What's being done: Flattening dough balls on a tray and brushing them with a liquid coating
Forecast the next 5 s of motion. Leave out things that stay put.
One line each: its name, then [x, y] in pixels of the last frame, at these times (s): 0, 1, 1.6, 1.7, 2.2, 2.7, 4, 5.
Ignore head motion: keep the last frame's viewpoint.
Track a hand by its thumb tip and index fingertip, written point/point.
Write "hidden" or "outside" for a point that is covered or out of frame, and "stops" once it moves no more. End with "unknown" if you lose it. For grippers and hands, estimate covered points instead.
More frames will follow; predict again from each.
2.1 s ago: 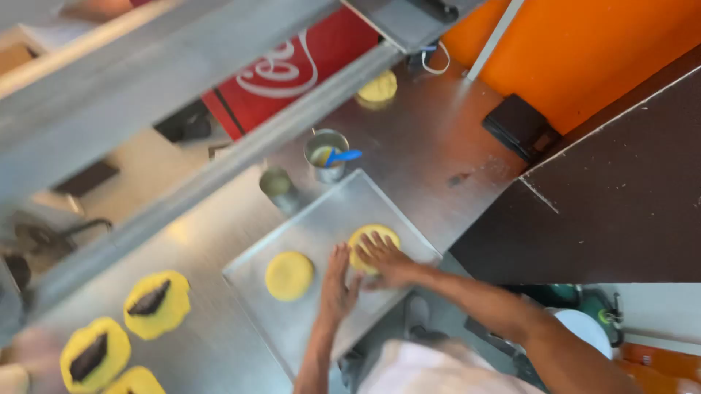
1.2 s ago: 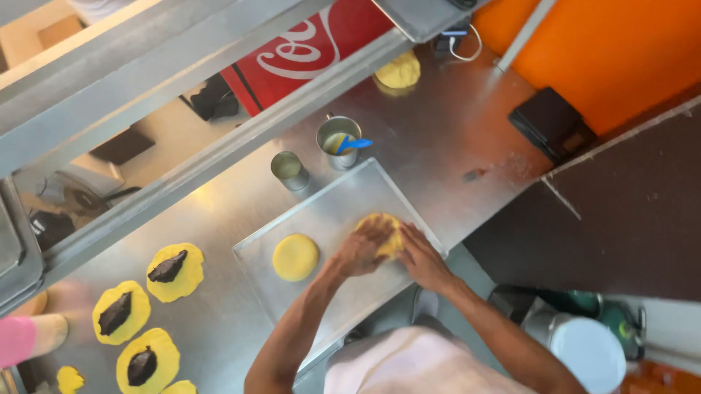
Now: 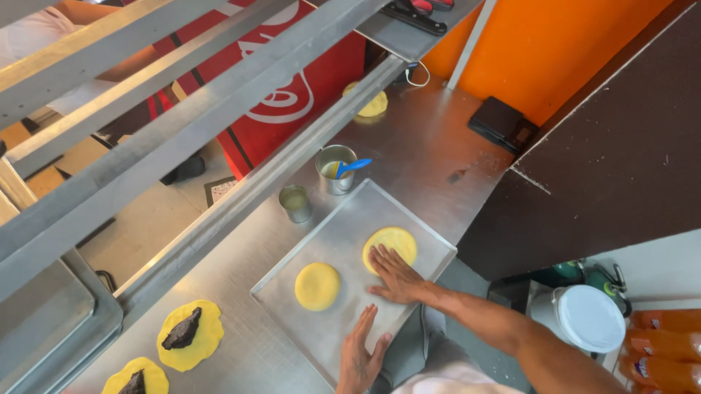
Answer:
left hand: [389, 334]/[377, 308] [403, 250]/[373, 241] [427, 238]/[399, 226] [426, 236]/[398, 223] [434, 230]/[406, 221] [412, 237]/[390, 227] [384, 272]/[377, 252] [389, 256]/[377, 227]
right hand: [368, 290]/[368, 255] [468, 236]/[457, 217] [482, 231]/[472, 214] [484, 232]/[473, 215] [502, 231]/[491, 215] [433, 249]/[427, 230] [393, 254]/[387, 241] [379, 246]/[378, 224]

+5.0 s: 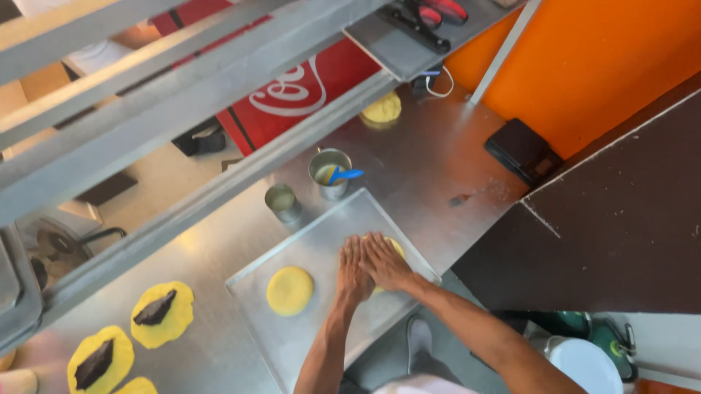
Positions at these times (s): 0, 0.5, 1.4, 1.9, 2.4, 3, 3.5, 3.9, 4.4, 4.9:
left hand: [371, 276]/[364, 243] [375, 279]/[364, 251] [364, 263]/[358, 238] [375, 313]/[367, 267] [370, 332]/[365, 280] [368, 343]/[362, 295] [412, 306]/[385, 273] [423, 312]/[393, 280] [432, 314]/[402, 281] [405, 321]/[385, 282]
right hand: [361, 265]/[365, 242] [371, 276]/[379, 249] [365, 259]/[369, 236] [375, 304]/[368, 271] [367, 319]/[367, 282] [362, 332]/[365, 295] [400, 289]/[386, 270] [414, 296]/[396, 273] [422, 301]/[403, 277] [400, 313]/[393, 283]

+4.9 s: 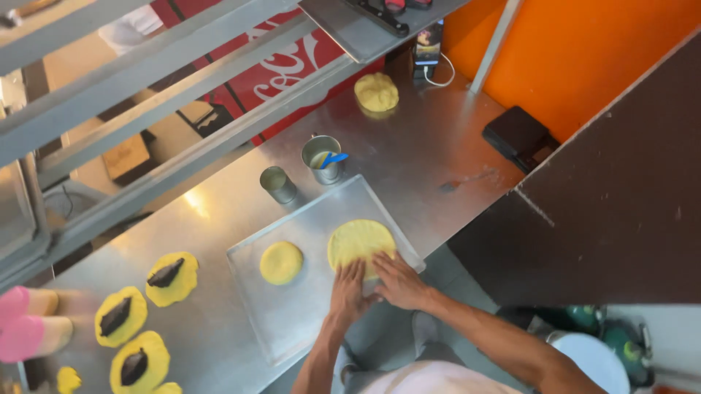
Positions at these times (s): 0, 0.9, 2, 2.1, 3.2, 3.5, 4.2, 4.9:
left hand: [381, 297]/[363, 260] [339, 322]/[343, 272] [372, 304]/[370, 275] [372, 310]/[370, 278] [359, 256]/[358, 229] [359, 254]/[359, 225] [355, 251]/[345, 224] [351, 260]/[329, 246]
right hand: [376, 289]/[371, 261] [330, 311]/[343, 276] [369, 287]/[369, 268] [365, 289]/[368, 266] [349, 246]/[363, 227] [349, 241]/[360, 222] [341, 244]/[345, 220] [342, 253]/[331, 234]

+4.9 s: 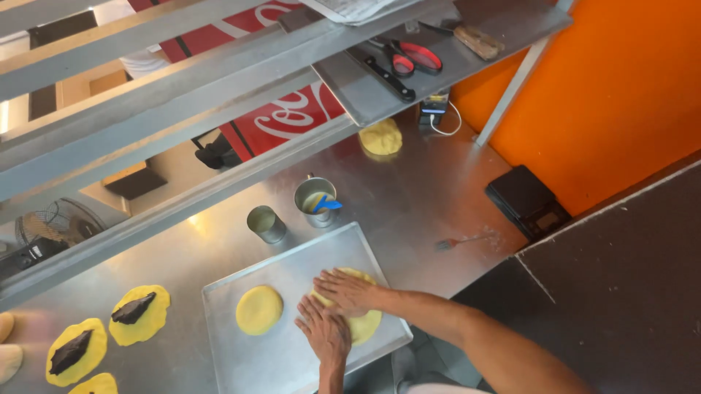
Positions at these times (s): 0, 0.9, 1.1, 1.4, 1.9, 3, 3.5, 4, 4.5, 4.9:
left hand: [333, 315]/[311, 298] [355, 338]/[331, 327] [367, 351]/[346, 333] [359, 385]/[346, 357] [306, 390]/[308, 358] [368, 346]/[362, 311] [391, 355]/[384, 317] [387, 335]/[388, 300] [344, 313]/[348, 283] [344, 300]/[346, 271]
right hand: [322, 312]/[314, 286] [315, 326]/[304, 300] [310, 338]/[305, 302] [302, 341]/[308, 306] [303, 355]/[308, 322] [379, 360]/[388, 334] [414, 377]/[416, 362] [397, 367]/[398, 356] [338, 304]/[362, 285] [341, 297]/[364, 276]

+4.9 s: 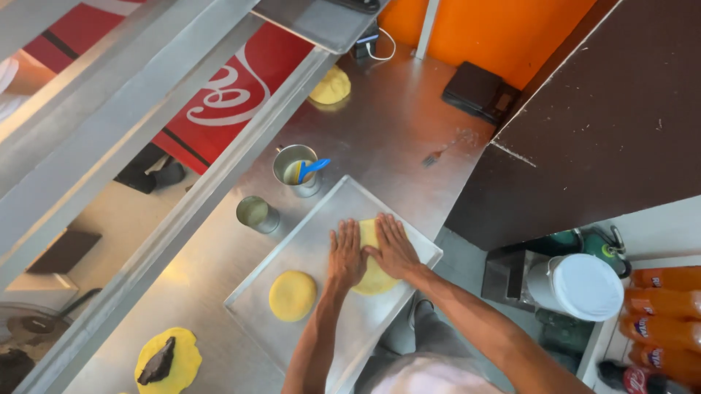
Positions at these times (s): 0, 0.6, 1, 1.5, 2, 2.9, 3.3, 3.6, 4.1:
yellow dough round: [369, 256] [375, 259] [374, 260] [374, 256] [377, 258] [382, 259] [382, 263] [377, 260] [376, 265]
left hand: [368, 251]/[358, 224] [366, 249]/[361, 225] [392, 246]/[388, 221] [413, 255]/[407, 229] [428, 264]/[409, 238] [438, 310]/[402, 280] [412, 328]/[387, 291] [381, 318]/[375, 290] [361, 311]/[356, 284]
right hand: [365, 249]/[377, 221] [357, 240]/[362, 224] [456, 244]/[444, 236] [512, 282]/[492, 276] [454, 269]/[443, 249] [431, 300]/[405, 274] [404, 322]/[390, 290] [379, 328]/[378, 293] [358, 331]/[363, 297]

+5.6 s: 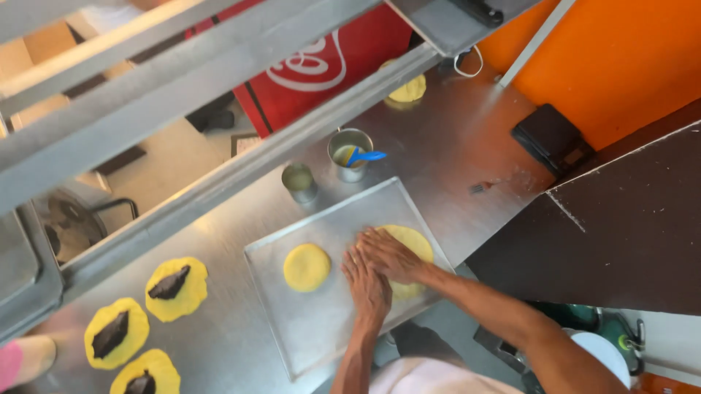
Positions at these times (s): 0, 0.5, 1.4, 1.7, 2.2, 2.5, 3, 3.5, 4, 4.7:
left hand: [379, 271]/[361, 251] [379, 256]/[367, 234] [393, 254]/[394, 225] [393, 246]/[394, 221] [386, 275]/[369, 248] [387, 260]/[369, 236] [383, 254]/[369, 231] [403, 320]/[387, 283] [432, 329]/[414, 291] [444, 328]/[418, 292]
right hand: [367, 265]/[359, 243] [375, 247]/[379, 222] [388, 245]/[403, 224] [389, 237]/[395, 221] [399, 264]/[408, 241] [396, 255]/[403, 232] [401, 247]/[397, 228] [433, 295]/[420, 264] [440, 320]/[428, 287] [433, 323]/[420, 290]

